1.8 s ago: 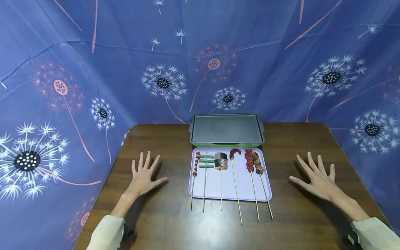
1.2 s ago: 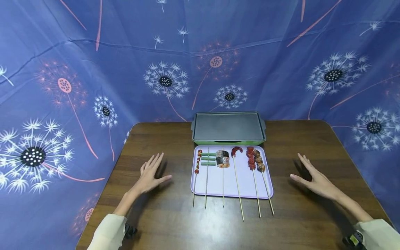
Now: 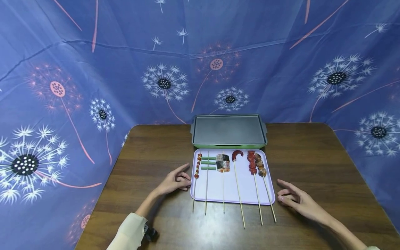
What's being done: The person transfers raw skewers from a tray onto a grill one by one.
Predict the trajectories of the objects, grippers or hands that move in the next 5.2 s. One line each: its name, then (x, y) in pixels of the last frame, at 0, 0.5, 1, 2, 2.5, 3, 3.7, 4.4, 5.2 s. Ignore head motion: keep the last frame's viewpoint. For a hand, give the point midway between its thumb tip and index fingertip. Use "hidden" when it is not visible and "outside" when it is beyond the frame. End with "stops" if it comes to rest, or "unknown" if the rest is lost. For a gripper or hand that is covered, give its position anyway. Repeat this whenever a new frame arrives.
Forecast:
brown meat skewer: (261, 166) (261, 166) (260, 166) (273, 159) (281, 144) (277, 131) (258, 128) (257, 124) (258, 124)
right hand: (284, 191) (281, 198) (276, 203) (287, 199) (293, 182) (288, 168) (270, 156) (268, 154) (278, 177)

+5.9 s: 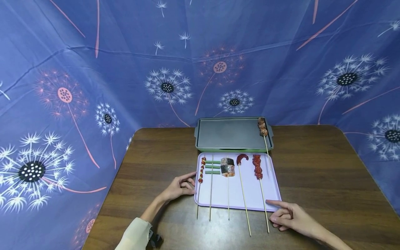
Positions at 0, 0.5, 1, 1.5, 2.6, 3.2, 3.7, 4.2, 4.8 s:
red meat skewer: (258, 167) (258, 167) (257, 167) (256, 168) (255, 159) (257, 143) (255, 133) (252, 127) (253, 128)
right hand: (276, 213) (272, 217) (272, 216) (273, 217) (273, 213) (271, 190) (264, 173) (263, 161) (262, 163)

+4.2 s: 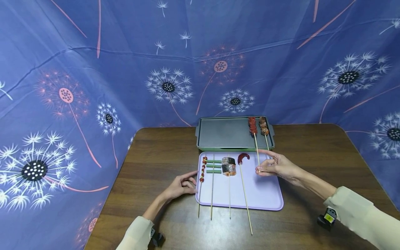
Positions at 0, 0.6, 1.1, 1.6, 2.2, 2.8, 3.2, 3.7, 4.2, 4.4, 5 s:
right hand: (264, 160) (263, 162) (262, 162) (265, 163) (267, 183) (256, 202) (255, 210) (252, 214) (254, 215) stops

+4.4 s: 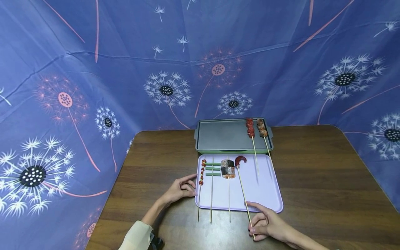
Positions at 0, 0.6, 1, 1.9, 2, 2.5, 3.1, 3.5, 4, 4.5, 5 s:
curved red tentacle skewer: (239, 160) (236, 153) (237, 151) (239, 130) (238, 130) (237, 126) stops
right hand: (254, 219) (254, 219) (253, 213) (248, 180) (248, 177) (246, 168) (244, 165) (246, 168) (251, 179) (250, 197) (238, 208)

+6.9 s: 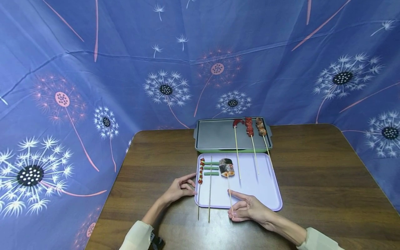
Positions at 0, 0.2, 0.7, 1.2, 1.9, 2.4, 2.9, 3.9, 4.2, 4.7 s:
silver fish chunk skewer: (226, 167) (226, 167) (224, 166) (223, 163) (224, 144) (225, 134) (225, 131) stops
right hand: (235, 205) (235, 205) (234, 207) (234, 204) (232, 181) (231, 166) (230, 158) (231, 157) (232, 160) (256, 166)

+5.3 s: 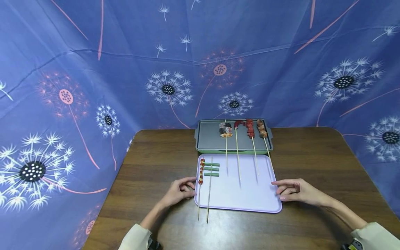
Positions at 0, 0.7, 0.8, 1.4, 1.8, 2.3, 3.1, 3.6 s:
thin red and yellow skewer: (202, 172) (202, 172) (202, 172) (202, 172) (202, 173) (201, 170) (201, 157) (204, 142)
left hand: (199, 188) (201, 201) (202, 203) (205, 207) (204, 208) (202, 208) (203, 194) (206, 172)

